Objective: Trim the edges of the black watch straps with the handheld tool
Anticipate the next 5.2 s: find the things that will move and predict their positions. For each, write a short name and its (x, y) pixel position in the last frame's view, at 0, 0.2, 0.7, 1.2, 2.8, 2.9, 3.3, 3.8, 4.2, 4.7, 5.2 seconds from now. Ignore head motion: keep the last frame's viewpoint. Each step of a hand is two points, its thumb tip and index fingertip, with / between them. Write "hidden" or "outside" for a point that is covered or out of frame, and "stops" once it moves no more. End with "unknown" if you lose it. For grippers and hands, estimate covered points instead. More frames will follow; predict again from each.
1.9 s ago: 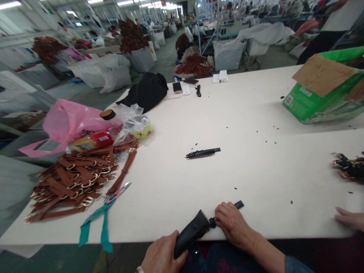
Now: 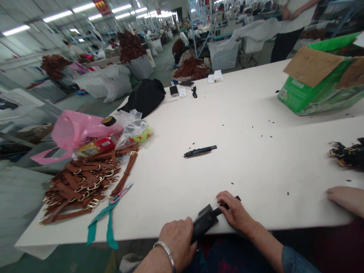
black handheld electric trimmer: (202, 223) (209, 218) (196, 209) (197, 217) hidden (170, 220) (184, 209) (187, 204) (187, 205) (195, 214) (190, 208)
black strap with gold buckle: (223, 208) (226, 206) (221, 211) (219, 209) (257, 159) (257, 159) (257, 159) (257, 159) hidden hidden hidden
black strap with gold buckle: (198, 154) (198, 154) (198, 154) (198, 154) (203, 176) (211, 192) (214, 196) stops
left hand: (196, 237)/(192, 229) (199, 235)/(196, 226) (191, 223)/(186, 218) (192, 233)/(188, 229) unknown
right hand: (223, 207)/(219, 205) (224, 206)/(220, 205) (224, 210)/(217, 203) (220, 215)/(214, 210) (194, 179)/(194, 176) (201, 195)/(196, 190) (208, 200)/(201, 196) (209, 201)/(201, 196) (213, 201)/(206, 196) (213, 203)/(206, 197) (216, 202)/(207, 195)

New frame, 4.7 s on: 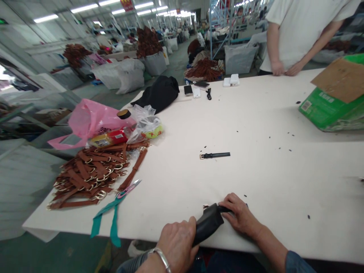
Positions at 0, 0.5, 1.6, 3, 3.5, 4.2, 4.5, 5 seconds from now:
black handheld electric trimmer: (207, 224) (202, 217) (206, 219) (196, 215) (199, 212) (193, 217) (204, 221) (205, 223)
black strap with gold buckle: (225, 209) (225, 208) (226, 207) (226, 209) (226, 209) (226, 217) (231, 219) (232, 218)
left hand: (193, 243)/(195, 225) (191, 234)/(191, 218) (194, 240)/(195, 219) (186, 230)/(183, 223) (189, 227)/(185, 222) (183, 233)/(180, 226) (195, 235)/(192, 228) (197, 239)/(194, 232)
right hand: (225, 214)/(218, 207) (228, 214)/(220, 205) (229, 213)/(220, 204) (228, 213)/(220, 206) (226, 214)/(219, 208) (229, 223)/(222, 221) (230, 226)/(225, 224) (231, 226)/(226, 206)

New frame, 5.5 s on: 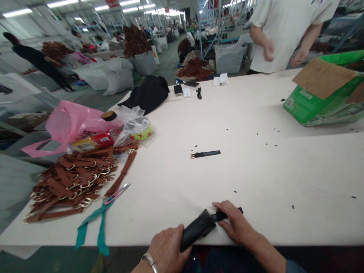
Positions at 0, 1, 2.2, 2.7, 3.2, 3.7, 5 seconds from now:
black handheld electric trimmer: (197, 229) (194, 228) hidden (177, 221) (184, 213) (185, 214) (189, 208)
black strap with gold buckle: (222, 215) (223, 216) (235, 158) stops
black strap with gold buckle: (206, 154) (206, 154) hidden (210, 202) (212, 201) (213, 202) (215, 204)

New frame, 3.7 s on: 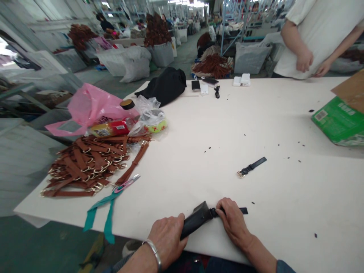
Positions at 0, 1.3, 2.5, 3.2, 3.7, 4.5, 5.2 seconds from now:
black handheld electric trimmer: (196, 219) (200, 215) (203, 207) (201, 209) (203, 219) (213, 212) (193, 228)
black strap with gold buckle: (226, 212) (229, 214) (231, 215) (231, 217) (233, 217) (235, 217) (227, 226)
left hand: (184, 236)/(184, 223) (189, 229)/(187, 220) (194, 218)/(190, 211) (192, 222)/(188, 215) (191, 236)/(191, 224) (204, 224)/(199, 216) (183, 245)/(181, 232)
right hand: (218, 209)/(218, 212) (227, 219)/(222, 210) (226, 218)/(223, 210) (229, 220)/(226, 211) (234, 220)/(228, 212) (232, 221)/(228, 214) (230, 230)/(225, 227)

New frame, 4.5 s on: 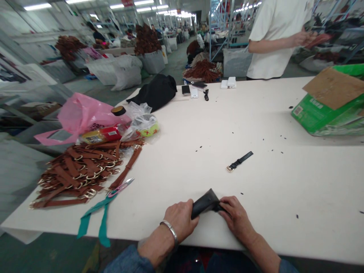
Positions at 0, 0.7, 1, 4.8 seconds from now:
black handheld electric trimmer: (204, 205) (185, 221) (197, 218) hidden
black strap with gold buckle: (224, 207) (216, 216) (220, 214) hidden
left hand: (194, 216)/(191, 210) (175, 237)/(174, 226) (185, 232)/(183, 225) unknown
right hand: (222, 211)/(218, 206) (220, 219)/(215, 217) (219, 217)/(215, 216) unknown

